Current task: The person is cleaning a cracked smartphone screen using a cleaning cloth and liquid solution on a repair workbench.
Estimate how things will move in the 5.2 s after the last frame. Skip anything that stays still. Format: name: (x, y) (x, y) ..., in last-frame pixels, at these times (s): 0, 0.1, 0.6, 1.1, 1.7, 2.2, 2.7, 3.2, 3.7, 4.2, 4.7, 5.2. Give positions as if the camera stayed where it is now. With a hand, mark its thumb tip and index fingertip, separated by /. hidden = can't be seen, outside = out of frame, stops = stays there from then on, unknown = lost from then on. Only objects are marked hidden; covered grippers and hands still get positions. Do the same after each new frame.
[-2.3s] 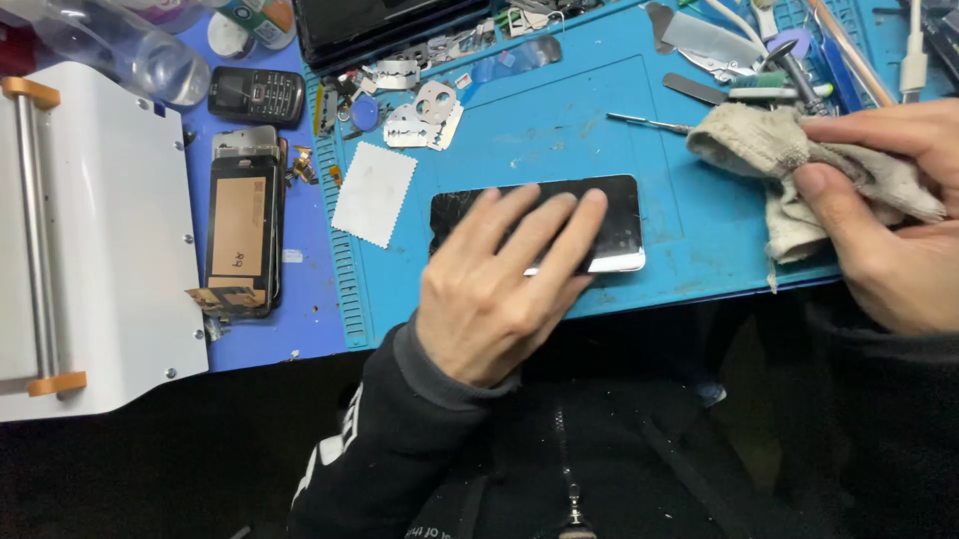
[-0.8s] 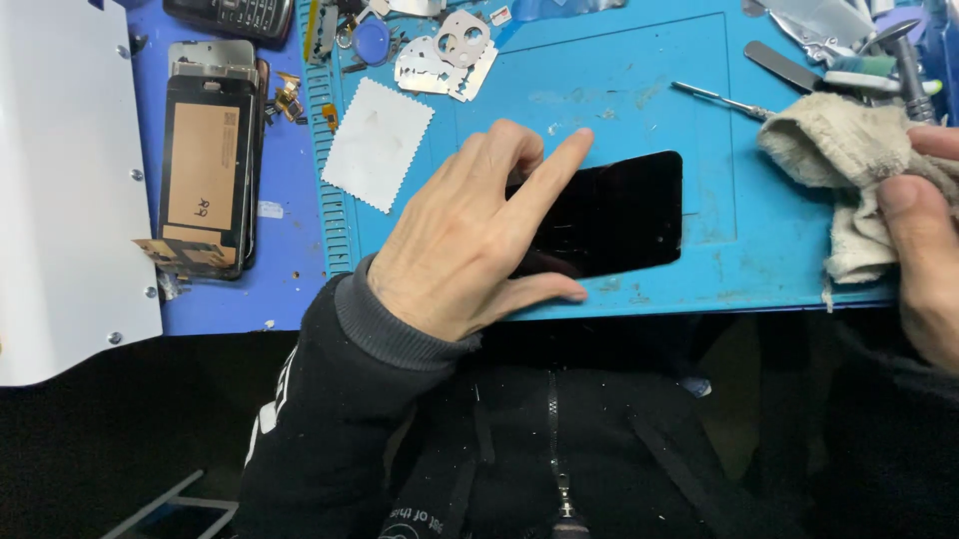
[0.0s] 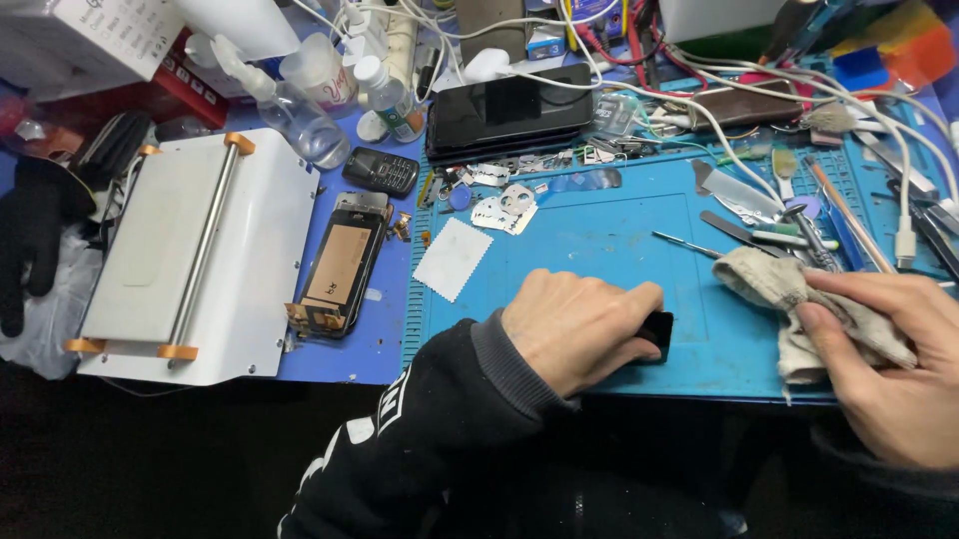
cracked black smartphone screen: (622, 332) (628, 336) (601, 336) (577, 336) (590, 321) (581, 322) (584, 334) (573, 341) stops
grey cleaning rag: (802, 307) (804, 311) (801, 308) (803, 305) (809, 306) (811, 310) (811, 314) (824, 319) (661, 529) (572, 486) (538, 476) (458, 427)
left hand: (656, 354)/(636, 314) (657, 356)/(641, 311) (633, 384)/(652, 352) (646, 363)/(666, 316) (654, 351)/(668, 292) (659, 356)/(658, 270) (660, 386)/(644, 305) (573, 370)/(534, 321) (594, 513)/(603, 467) (537, 483)/(539, 460) (486, 484)/(501, 482) (426, 476)/(425, 410)
right hand: (810, 313)/(822, 288) (811, 313)/(824, 285) (810, 309)/(820, 281) (811, 303)/(823, 278) (815, 303)/(830, 281) (818, 307)/(833, 285) (817, 309)/(833, 286) (846, 335)/(856, 312) outside/(667, 478) (607, 498)/(576, 472) (580, 405)/(574, 391) (509, 403)/(520, 303)

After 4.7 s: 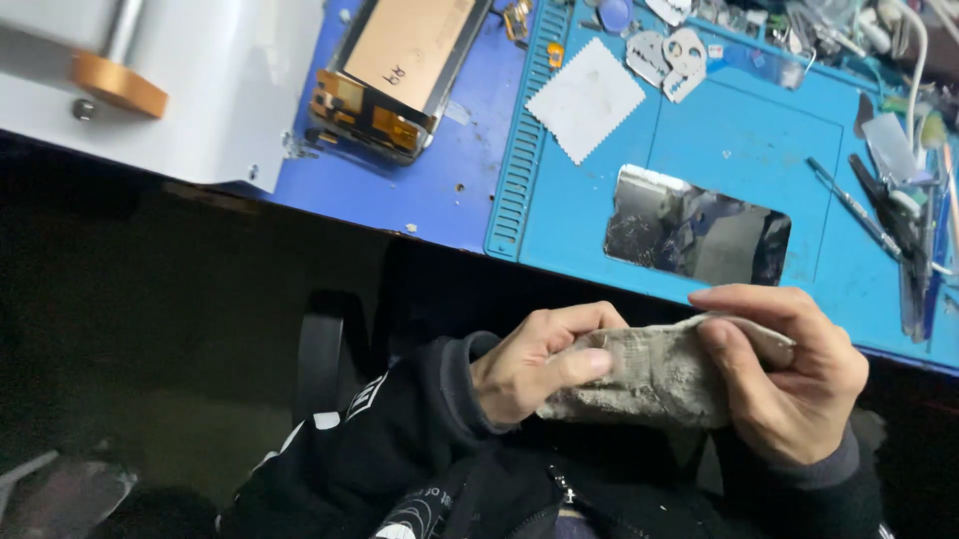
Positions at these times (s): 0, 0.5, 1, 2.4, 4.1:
grey cleaning rag: (659, 374) (619, 308) (502, 371) (438, 360) (467, 299)
clear spray bottle: outside outside outside (657, 55) hidden
left hand: (602, 370)/(619, 371) (569, 351)/(559, 275) (479, 406)/(443, 316) (386, 362)/(398, 332) (438, 283)/(488, 280)
right hand: (717, 318)/(719, 303) (735, 303)/(771, 196) (619, 369)/(581, 304) outside unknown

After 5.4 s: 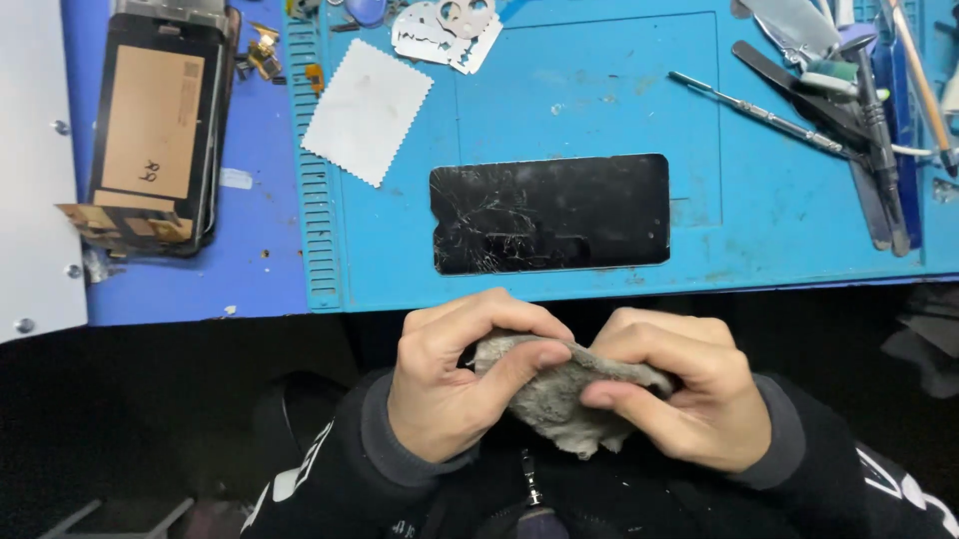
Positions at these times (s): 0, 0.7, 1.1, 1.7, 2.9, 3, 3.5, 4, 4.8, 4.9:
cracked black smartphone screen: (550, 214) (550, 214) (578, 187) (576, 182) (581, 184) stops
grey cleaning rag: (566, 392) (844, 259) (731, 242) (711, 223) (730, 221) (731, 232) (731, 251) (729, 264) (732, 236) (740, 237)
left hand: (565, 355)/(561, 338) (627, 246)/(630, 185) (641, 242)/(630, 130) (641, 237)/(630, 121) (648, 236)/(639, 126) (648, 238)/(638, 128) (652, 239)/(645, 130) (653, 239)/(650, 131) (647, 244)/(646, 135) (646, 243)/(643, 133)
right hand: (592, 396)/(594, 374) (786, 279)/(810, 240) (729, 255)/(700, 220) (721, 251)/(675, 201) (748, 280)/(704, 212) (739, 263)/(708, 202) (737, 271)/(709, 213) (740, 283)/(707, 220) (731, 261)/(702, 203) (737, 277)/(695, 215)

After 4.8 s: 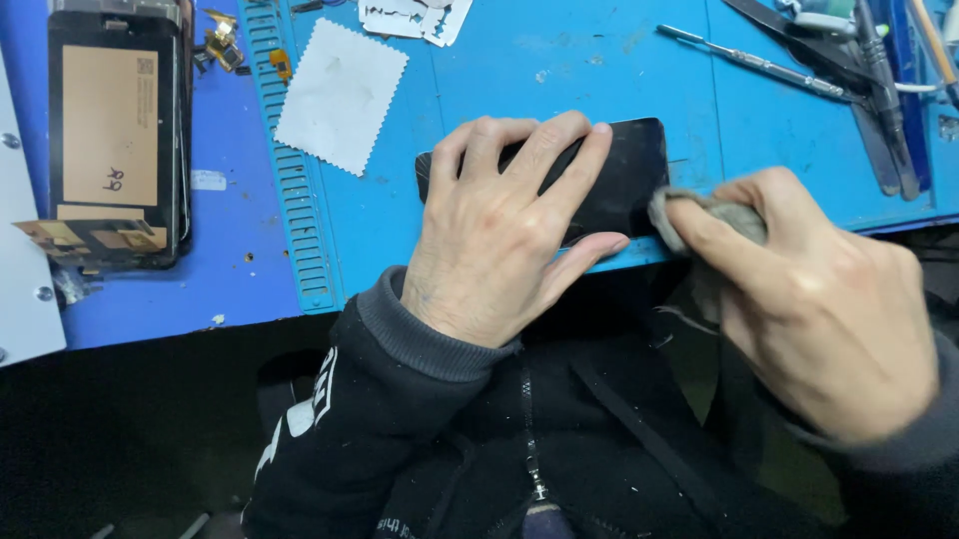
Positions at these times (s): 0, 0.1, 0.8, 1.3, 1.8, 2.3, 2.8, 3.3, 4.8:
grey cleaning rag: (710, 228) (718, 227) (725, 230) (719, 244) (715, 242) (713, 243) (726, 237) (731, 234) (708, 190)
right hand: (713, 253)/(673, 195) (721, 270)/(667, 209) (735, 262)/(676, 198) (724, 262)/(674, 207) (717, 261)/(667, 207) (721, 258)/(666, 210) (737, 272)/(669, 213) (736, 270)/(677, 213) (724, 244)/(669, 190)

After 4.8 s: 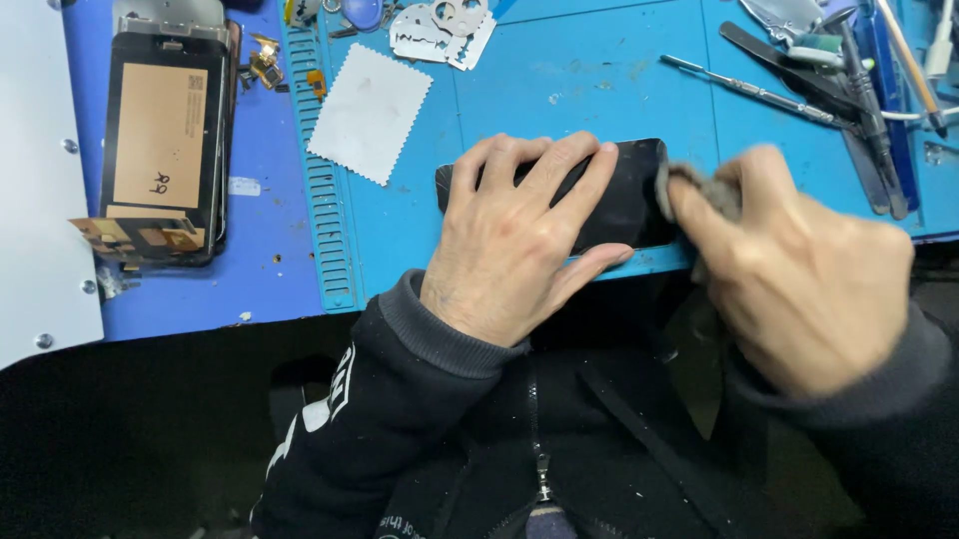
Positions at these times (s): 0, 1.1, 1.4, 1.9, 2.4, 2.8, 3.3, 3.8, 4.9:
cracked black smartphone screen: (556, 204) (548, 195) (551, 197) (548, 197) (533, 195) (537, 199) (534, 200) (506, 200) (525, 200)
grey cleaning rag: (701, 202) (683, 190) (683, 203) (664, 151) (647, 155) (655, 205) (641, 179) (621, 169) (648, 181)
left hand: (619, 256)/(605, 149) (616, 250)/(594, 140) (618, 253)/(592, 145) (615, 255)/(589, 147) (615, 257)/(569, 90) (611, 260)/(566, 95) (605, 259)/(561, 95) (518, 255)/(461, 114) (524, 263)/(487, 186)
right hand: (718, 251)/(666, 202) (694, 208)/(655, 153) (686, 216)/(649, 171) (687, 205)/(644, 152) (669, 231)/(616, 178) (673, 229)/(615, 171) (656, 217)/(600, 159) (656, 202)/(599, 158) (675, 224)/(603, 183)

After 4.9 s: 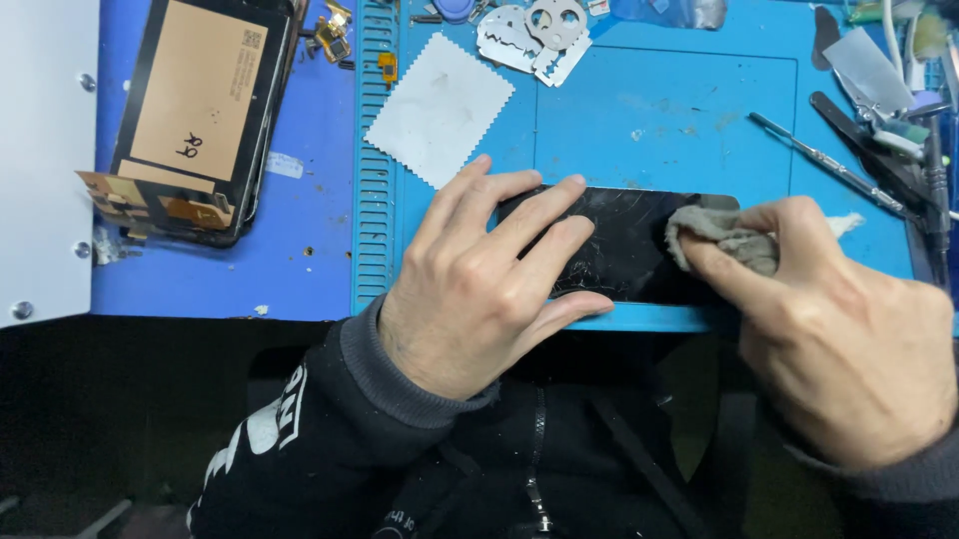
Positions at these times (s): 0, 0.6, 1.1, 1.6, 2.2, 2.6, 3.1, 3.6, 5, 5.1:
grey cleaning rag: (728, 241) (747, 226) (717, 271) (680, 271) (708, 296) (736, 251) (727, 263) (735, 276) (740, 267) (715, 280)
right hand: (749, 288)/(680, 234) (761, 293)/(685, 229) (743, 318)/(674, 260) (716, 293)/(666, 254) (727, 324)/(673, 279) (753, 310)/(708, 263) (769, 346)/(698, 275) (778, 348)/(710, 278) (784, 349)/(705, 273) (760, 346)/(689, 268)

